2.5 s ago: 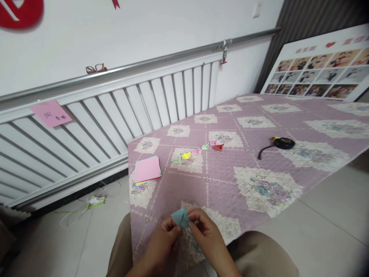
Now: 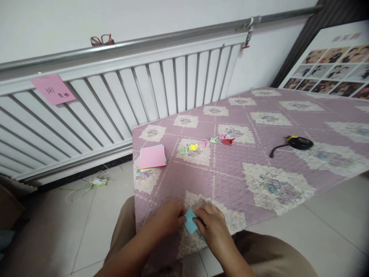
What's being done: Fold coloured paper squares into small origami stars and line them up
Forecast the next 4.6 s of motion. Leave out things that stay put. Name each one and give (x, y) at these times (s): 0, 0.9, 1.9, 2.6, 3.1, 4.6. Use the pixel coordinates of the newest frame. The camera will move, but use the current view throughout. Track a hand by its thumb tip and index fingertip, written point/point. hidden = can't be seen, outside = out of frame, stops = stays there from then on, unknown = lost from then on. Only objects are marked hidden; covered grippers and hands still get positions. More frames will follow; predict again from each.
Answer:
left hand: (181, 218)/(184, 218) (179, 221)/(183, 224) (181, 223)/(179, 227) (183, 233)/(185, 229) (183, 240)/(186, 227) (184, 222)/(184, 219)
right hand: (196, 218)/(193, 217) (197, 222)/(196, 226) (196, 227)/(193, 226) (205, 232)/(195, 224) (186, 238)/(183, 223) (199, 224)/(197, 221)

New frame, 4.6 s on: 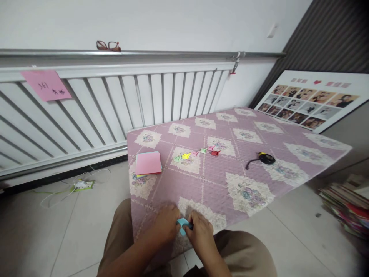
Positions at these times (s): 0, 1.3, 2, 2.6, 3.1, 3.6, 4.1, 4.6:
light blue folded origami paper: (183, 225) (175, 227) (174, 223) stops
left hand: (178, 224)/(179, 222) (168, 230)/(168, 234) (167, 225)/(167, 230) (169, 224)/(166, 227) (169, 222)/(166, 225) (170, 225)/(168, 226) (172, 232)/(177, 229) (172, 233)/(177, 229)
right hand: (190, 225)/(189, 223) (185, 230)/(178, 229) (181, 223)/(183, 227) (181, 222)/(183, 227) (181, 222)/(183, 227) (181, 222)/(183, 226) (187, 235)/(181, 227) (187, 236)/(181, 227)

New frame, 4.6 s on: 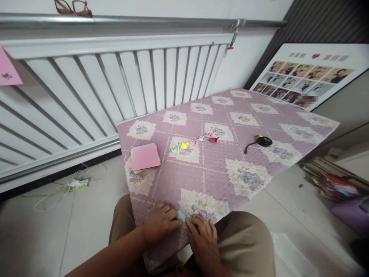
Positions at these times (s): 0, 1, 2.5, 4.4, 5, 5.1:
light blue folded origami paper: (181, 216) (178, 218) (177, 207) hidden (184, 236) (184, 235)
left hand: (178, 227)/(182, 223) (169, 230)/(173, 223) unknown
right hand: (192, 229)/(186, 221) (184, 233)/(177, 222) (181, 207)/(180, 213) unknown

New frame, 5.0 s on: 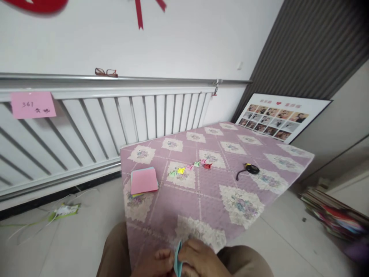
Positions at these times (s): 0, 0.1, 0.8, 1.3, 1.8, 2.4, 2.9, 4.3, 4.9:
light blue folded origami paper: (178, 259) (178, 258) (177, 258) (176, 246) (176, 245) (177, 245) (176, 250) (171, 246) (165, 253)
left hand: (175, 258)/(178, 267) (173, 251)/(176, 255) (176, 266)/(170, 268) (175, 251)/(171, 244) (178, 251)/(176, 230) (177, 254)/(178, 265) (177, 259)/(179, 264) (172, 248)/(171, 258) (160, 254)/(161, 255)
right hand: (176, 267)/(175, 269) (178, 264)/(177, 268) (180, 260)/(183, 270) (180, 243)/(183, 253) (177, 239)/(178, 248) (181, 232)/(180, 246) (178, 233)/(178, 250) (172, 246)/(176, 248) (171, 253)/(171, 255)

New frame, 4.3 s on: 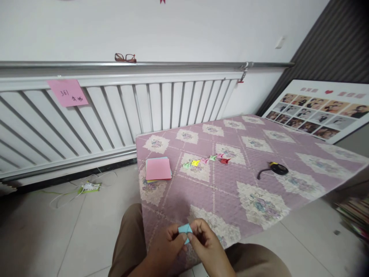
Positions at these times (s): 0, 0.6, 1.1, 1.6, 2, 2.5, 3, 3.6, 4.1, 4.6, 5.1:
light blue folded origami paper: (186, 232) (178, 237) (178, 236) (177, 237) (177, 238) (178, 237) (178, 238) (178, 237) (178, 236) stops
left hand: (187, 234)/(185, 243) (173, 237)/(174, 238) (173, 235)/(175, 234) (174, 231)/(175, 233) (175, 231)/(175, 234) (175, 231)/(172, 235) (175, 232)/(172, 235) (173, 237)/(171, 239) (174, 241)/(170, 242) (173, 243)/(175, 241) (173, 245)/(178, 239)
right hand: (188, 232)/(191, 235) (183, 238)/(184, 240) (184, 235)/(181, 234) (183, 234)/(179, 234) (183, 234)/(179, 234) (186, 237)/(182, 239) (184, 236)/(182, 241) (182, 239)/(181, 245) (181, 240)/(181, 246) (182, 242)/(181, 245) (187, 248)/(178, 239)

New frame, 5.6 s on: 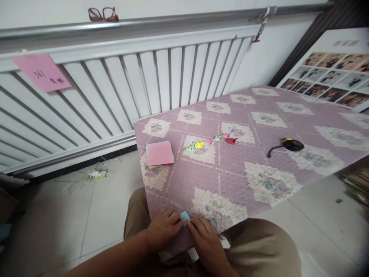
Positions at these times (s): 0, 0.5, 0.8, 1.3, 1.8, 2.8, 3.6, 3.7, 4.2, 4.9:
light blue folded origami paper: (185, 217) (185, 217) (185, 216) (184, 216) (183, 218) (184, 218) (186, 224) stops
left hand: (179, 227)/(184, 220) (180, 228)/(185, 220) (179, 227)/(182, 221) (179, 229)/(180, 218) (175, 227)/(179, 218) (179, 217)/(181, 215) (182, 224)/(181, 227) (182, 225)/(181, 229) (181, 227)/(182, 229) (180, 224)/(180, 229)
right hand: (195, 231)/(186, 221) (196, 230)/(190, 217) (191, 235)/(183, 222) (184, 237)/(181, 223) (188, 240)/(182, 225) (187, 218)/(187, 217) (192, 224)/(187, 225) (191, 226)/(186, 226) (188, 226)/(185, 228) (191, 226)/(191, 227)

